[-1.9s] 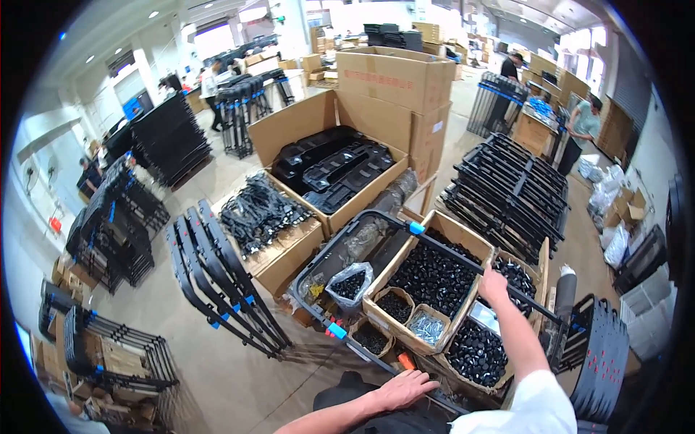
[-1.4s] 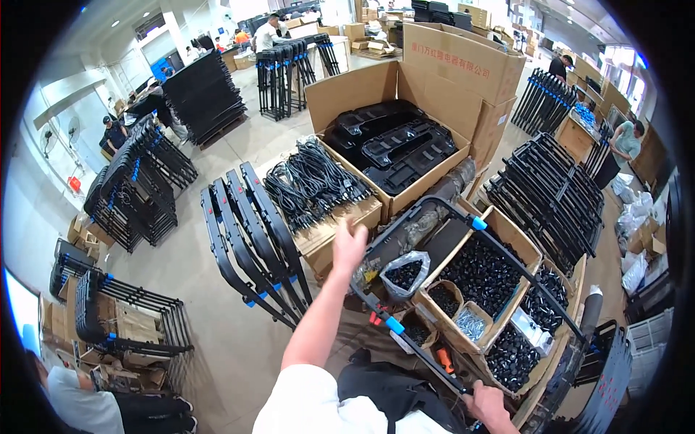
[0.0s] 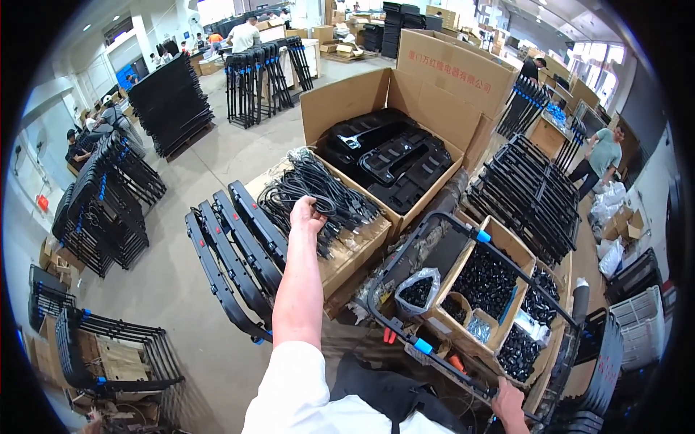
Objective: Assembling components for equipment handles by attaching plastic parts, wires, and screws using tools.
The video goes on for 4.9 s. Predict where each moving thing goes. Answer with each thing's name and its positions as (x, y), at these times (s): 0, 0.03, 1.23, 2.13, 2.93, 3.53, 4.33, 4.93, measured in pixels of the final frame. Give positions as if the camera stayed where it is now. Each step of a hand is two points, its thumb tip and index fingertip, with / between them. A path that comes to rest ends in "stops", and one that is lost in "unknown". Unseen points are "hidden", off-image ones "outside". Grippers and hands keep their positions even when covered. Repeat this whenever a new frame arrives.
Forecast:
black power cord: (308, 203) (309, 204) (438, 269) (446, 345) (466, 348) (457, 366) (435, 393) (382, 391)
left hand: (312, 197)/(315, 197) (315, 198)/(317, 198) (445, 281)/(445, 283) (440, 359)/(439, 361) (468, 343)/(464, 360) (422, 376)/(421, 369) (424, 354)/(438, 362) (385, 363)/(390, 366)
right hand: (498, 396)/(501, 386) (499, 399)/(502, 390) (494, 406)/(497, 401) (486, 390)/(493, 390) (531, 289)/(527, 288) (548, 300)/(540, 291) (440, 403)/(437, 393) (392, 402)/(387, 394)

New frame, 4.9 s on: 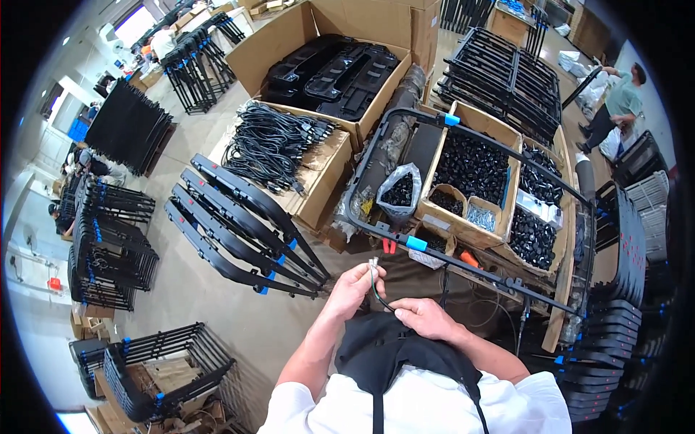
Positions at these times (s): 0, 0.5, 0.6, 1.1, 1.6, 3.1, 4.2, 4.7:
black power cord: (384, 304) (375, 268) (375, 269) (372, 268) (371, 267) (355, 269) stops
left hand: (378, 271)/(386, 274) (371, 243)/(378, 246) (373, 244)/(379, 247) (372, 242)/(377, 247) (371, 239)/(376, 246) (370, 241)/(370, 247) (359, 247)/(361, 252) (357, 247)/(357, 252)
right hand: (399, 314)/(392, 306) (383, 279)/(381, 272) (382, 279)/(381, 272) (378, 278)/(377, 272) (377, 275)/(376, 270) (353, 279)/(350, 284) (368, 283)/(361, 285) (368, 283)/(361, 287)

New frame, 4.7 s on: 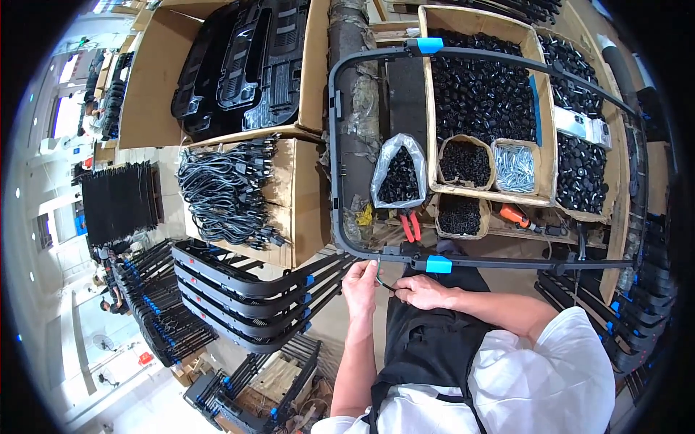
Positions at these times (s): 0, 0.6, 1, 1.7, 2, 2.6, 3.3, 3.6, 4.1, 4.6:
black power cord: (387, 286) (383, 272) (382, 274) (378, 257) (382, 247) (376, 231) (376, 225) (372, 222) (373, 225) (382, 230)
left hand: (374, 262)/(376, 264) (366, 275)/(366, 266) (388, 287)/(395, 286) (378, 281)/(385, 277) (377, 278)/(384, 268) (384, 258)/(391, 256) (385, 249)/(390, 251) stops
right hand: (399, 293)/(395, 294) (387, 278)/(382, 283) (380, 274)/(377, 274) (382, 222)/(385, 224) (404, 169)/(401, 179) (360, 195)/(364, 191) (357, 192)/(359, 177) (410, 166)/(404, 153) (406, 186)/(398, 179) (414, 198)/(412, 187)

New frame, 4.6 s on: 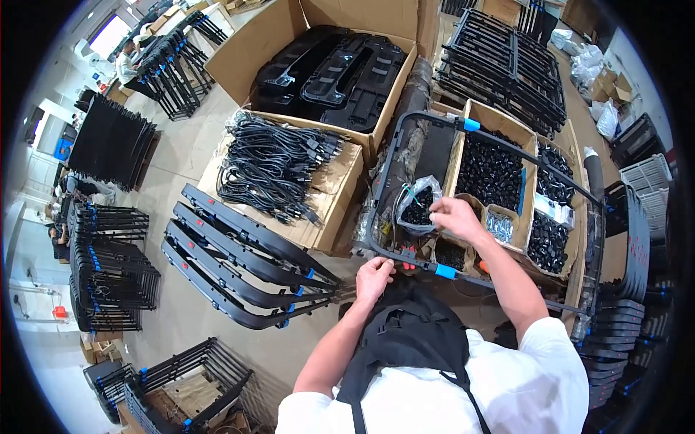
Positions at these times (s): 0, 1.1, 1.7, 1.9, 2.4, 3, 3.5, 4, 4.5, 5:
black power cord: (392, 247) (395, 260) (384, 262) (387, 257) (384, 264) (383, 263) (384, 267) (385, 269) (391, 272) (392, 271)
small black plastic cord clip: (431, 213) (398, 267) (383, 261) (384, 258) (382, 268) (381, 265) (382, 268) (383, 269) (388, 278) (388, 280)
right hand: (434, 221)/(432, 214) (400, 265)/(394, 269) (393, 266)/(388, 260) (395, 263)/(393, 258) (391, 270)/(384, 267) (389, 268)/(385, 263) (392, 270)/(388, 266) (390, 269)/(390, 266) (407, 288)/(416, 269) (404, 274)/(409, 275)

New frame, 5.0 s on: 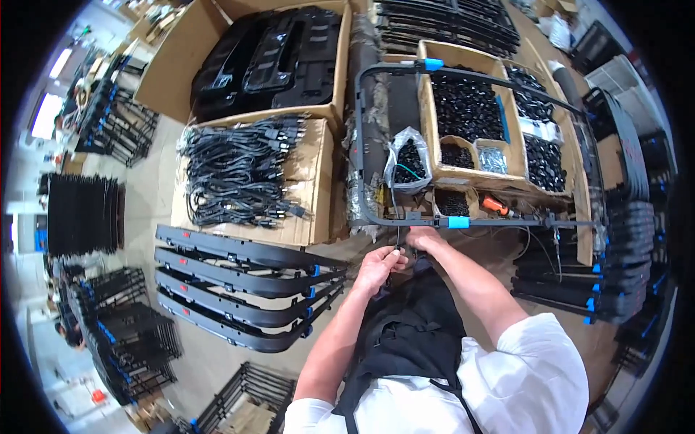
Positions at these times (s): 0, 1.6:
left hand: (399, 252)/(404, 253) (388, 243)/(393, 242)
right hand: (410, 236)/(415, 236) (418, 287)/(420, 246)

